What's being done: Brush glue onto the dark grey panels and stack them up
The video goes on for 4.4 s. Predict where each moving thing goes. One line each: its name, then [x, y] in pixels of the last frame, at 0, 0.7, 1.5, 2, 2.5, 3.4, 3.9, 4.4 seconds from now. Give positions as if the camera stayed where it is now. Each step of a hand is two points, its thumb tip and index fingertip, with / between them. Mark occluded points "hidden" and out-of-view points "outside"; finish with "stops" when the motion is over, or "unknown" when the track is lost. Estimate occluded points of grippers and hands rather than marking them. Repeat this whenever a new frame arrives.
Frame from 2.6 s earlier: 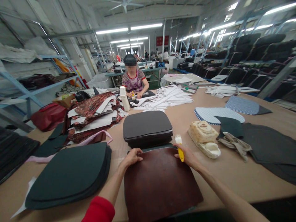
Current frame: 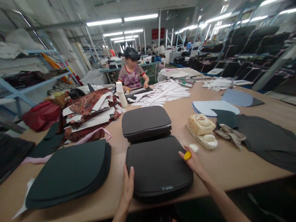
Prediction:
yellow-handled glue brush: [190, 153] [191, 158] [171, 179] [188, 186] [159, 179] [106, 168] [91, 159] [163, 151]
dark green panel: [69, 171] [69, 171] [69, 171] [69, 171] [62, 178] [51, 179] [49, 177] [132, 168]
left hand: [130, 169]/[124, 166] [130, 170]/[124, 171] [149, 182]/[147, 166] [141, 183]/[139, 168] [84, 184]/[88, 184] [81, 176]/[82, 180] [82, 190]/[84, 183] [111, 182]/[112, 175]
right hand: [180, 153]/[183, 147] [180, 156]/[183, 150] [164, 189]/[164, 177] [177, 186]/[176, 177] unknown

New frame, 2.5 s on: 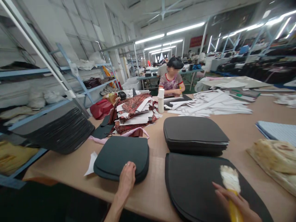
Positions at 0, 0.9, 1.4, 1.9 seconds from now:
yellow-handled glue brush: [221, 199] [160, 161] [144, 148] [228, 168]
dark green panel: [122, 155] [117, 153] [118, 151] [185, 172]
left hand: [136, 168]/[138, 170] [136, 160]/[134, 164] [138, 172]/[137, 167] [159, 176]/[155, 170]

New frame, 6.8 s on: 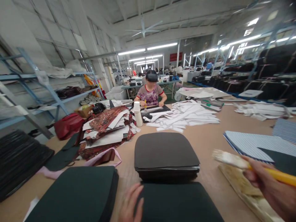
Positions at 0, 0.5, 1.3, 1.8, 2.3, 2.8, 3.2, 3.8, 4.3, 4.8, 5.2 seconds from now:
yellow-handled glue brush: hidden [148, 138] [142, 145] [145, 127] [153, 122] [167, 122] [168, 123] [188, 124] [192, 125] [198, 136] [219, 164]
left hand: [145, 194]/[149, 183] [176, 170]/[173, 159] [179, 174]/[173, 158] [177, 174]/[172, 158] [178, 172]/[173, 157] [179, 173]/[174, 157] [178, 172]/[174, 157] [174, 169]/[174, 157] [173, 167]/[175, 156] [172, 166]/[174, 156] [171, 165]/[175, 156]

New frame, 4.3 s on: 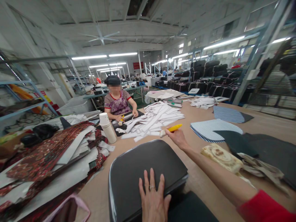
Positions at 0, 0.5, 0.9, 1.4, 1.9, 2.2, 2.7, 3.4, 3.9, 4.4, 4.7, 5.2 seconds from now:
yellow-handled glue brush: [171, 130] [180, 141] [211, 171] [230, 180] [131, 219] [132, 214] [207, 160] [242, 158] [206, 163] [202, 143] [255, 166] outside
dark grey panel: [146, 171] [146, 171] [146, 171] [146, 171] [146, 171] [146, 171] [146, 171] [146, 171] [148, 169] [156, 156] [173, 175] outside
left hand: [166, 193]/[164, 176] [165, 192]/[163, 176] [162, 192]/[164, 176] [118, 197]/[125, 179] [108, 211]/[118, 188] [108, 213]/[119, 189] [111, 211]/[122, 187] [161, 199]/[158, 173] [155, 201]/[157, 177] [143, 191]/[149, 190] unknown
right hand: [165, 131]/[165, 134] [175, 140]/[174, 143] [199, 168]/[196, 167] [214, 179]/[205, 171] outside [125, 220]/[130, 221] [198, 162]/[204, 168] [228, 155]/[222, 156] [196, 163]/[195, 166] [193, 160]/[189, 141] [239, 182]/[229, 171] outside

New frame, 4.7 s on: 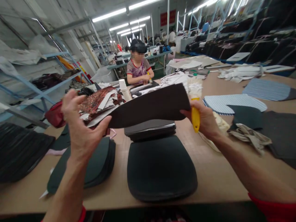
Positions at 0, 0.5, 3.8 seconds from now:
yellow-handled glue brush: [195, 106] [215, 161] [192, 166]
dark grey panel: [148, 107] [152, 143] [159, 163]
left hand: [114, 121]/[90, 100] [117, 165]/[111, 146] unknown
right hand: [181, 112]/[181, 109] [192, 160]/[194, 148] [185, 170]/[185, 165]

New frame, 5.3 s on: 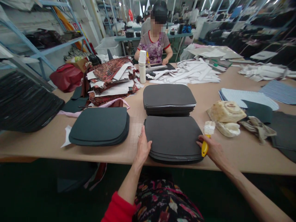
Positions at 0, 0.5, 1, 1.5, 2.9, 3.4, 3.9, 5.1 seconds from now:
yellow-handled glue brush: [206, 139] [208, 144] [190, 141] [208, 135] [194, 135] [129, 116] [142, 109] [205, 81]
dark grey panel: [173, 135] [172, 138] [174, 142] [175, 138] [175, 138] [175, 138] [175, 138] hidden
dark green panel: [99, 125] [99, 125] [99, 125] [99, 125] [100, 124] [92, 125] [117, 125] [178, 125]
left hand: [151, 141]/[143, 126] [148, 145]/[156, 142] [167, 136]/[170, 128] [169, 135]/[173, 126] [118, 127]/[116, 130] [112, 128]/[114, 128] unknown
right hand: [197, 142]/[198, 138] [198, 146]/[197, 142] [185, 140]/[183, 136] [200, 134]/[200, 128] [187, 135]/[186, 130] [122, 122]/[124, 112] [137, 117]/[131, 103] [199, 78]/[192, 84]

